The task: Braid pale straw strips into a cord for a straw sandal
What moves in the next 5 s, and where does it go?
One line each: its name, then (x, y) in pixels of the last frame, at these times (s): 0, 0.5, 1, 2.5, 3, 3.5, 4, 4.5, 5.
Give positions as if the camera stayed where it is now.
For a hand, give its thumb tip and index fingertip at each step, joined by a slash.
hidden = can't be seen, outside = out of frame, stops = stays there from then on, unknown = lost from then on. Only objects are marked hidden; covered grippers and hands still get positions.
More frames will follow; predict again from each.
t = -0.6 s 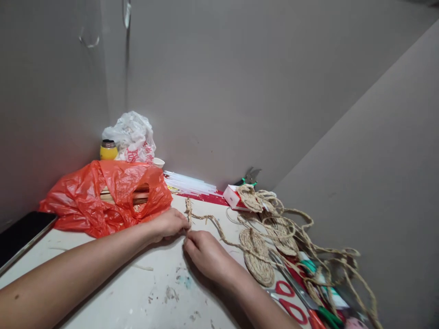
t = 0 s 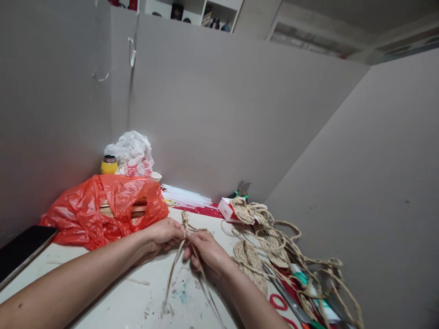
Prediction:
left hand: (191, 237)/(181, 238) (184, 244)/(178, 249) (183, 279)/(185, 276) (193, 239)/(180, 241) (192, 239)/(184, 239) (185, 244)/(181, 249) (191, 277)/(191, 278) (192, 226)/(185, 240) (192, 242)/(186, 247)
right hand: (187, 230)/(188, 244) (186, 243)/(187, 252) (184, 240)/(193, 249) (188, 250)/(185, 260) (191, 228)/(191, 244) (187, 241)/(193, 250) (185, 241)/(195, 250) (188, 239)/(191, 246) (188, 243)/(192, 249)

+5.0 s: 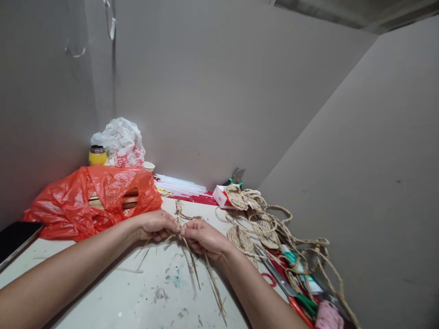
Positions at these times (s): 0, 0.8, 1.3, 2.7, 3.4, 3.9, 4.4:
left hand: (183, 231)/(178, 236) (180, 229)/(174, 233) (181, 232)/(177, 240) (185, 234)/(181, 238) (182, 237)/(180, 242) (175, 241)/(170, 247) (167, 290)/(174, 289)
right hand: (180, 232)/(184, 237) (176, 235)/(183, 241) (178, 238)/(186, 243) (170, 260)/(183, 276) (178, 230)/(185, 243) (177, 237)/(180, 244) (174, 237)/(178, 242)

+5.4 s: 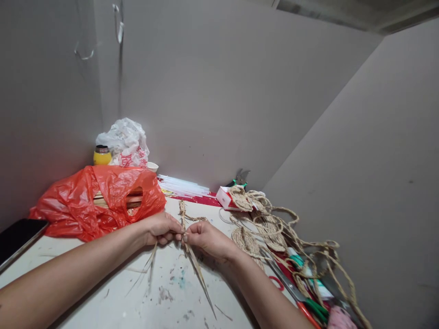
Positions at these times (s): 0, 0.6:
right hand: (180, 238)/(192, 243) (193, 239)/(191, 249)

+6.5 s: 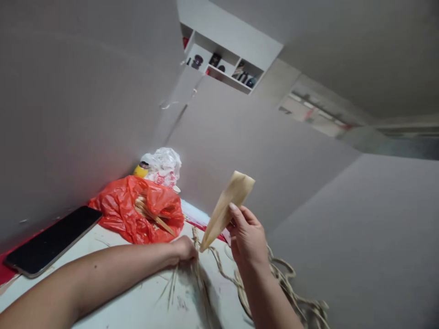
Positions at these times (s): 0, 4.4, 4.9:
wide pale corn husk: (226, 207) (178, 209) (174, 203)
right hand: (231, 205)/(229, 208) (183, 200)/(183, 201) (174, 197)/(177, 195)

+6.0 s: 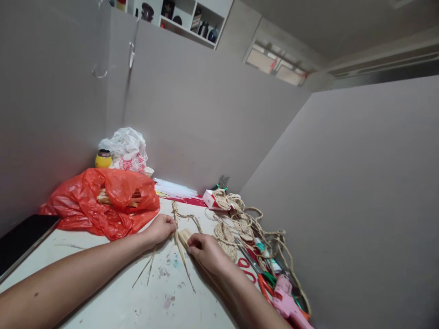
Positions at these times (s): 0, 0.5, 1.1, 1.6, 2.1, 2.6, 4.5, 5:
braided straw cord with loose strands: (176, 228) (175, 213) (179, 221) (180, 223) (179, 225) (180, 225) (177, 228) (174, 221)
wide pale corn husk: (187, 241) (186, 277) (175, 277) (168, 286) (167, 286) (166, 288) (164, 287) (186, 275)
right hand: (192, 248)/(190, 248) (190, 245)/(188, 232) (182, 241)/(181, 244) (176, 237)/(180, 243) stops

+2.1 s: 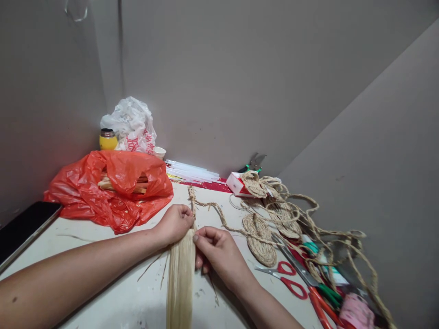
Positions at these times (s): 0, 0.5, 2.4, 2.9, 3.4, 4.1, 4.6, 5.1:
braided straw cord with loose strands: (194, 217) (194, 217) (191, 220) (188, 211) (189, 224) (196, 210) stops
wide pale corn husk: (181, 281) (180, 284) (178, 281) (203, 275) (90, 214) stops
narrow pale husk strip: hidden hidden hidden (202, 273) (197, 259) (230, 256) (236, 270) (234, 275)
left hand: (192, 221)/(194, 222) (192, 220)/(194, 219) (193, 217)/(190, 220) (193, 219)/(191, 222) (191, 204)/(193, 209) (196, 212)/(191, 213) (199, 212)/(193, 214) (199, 213)/(196, 215)

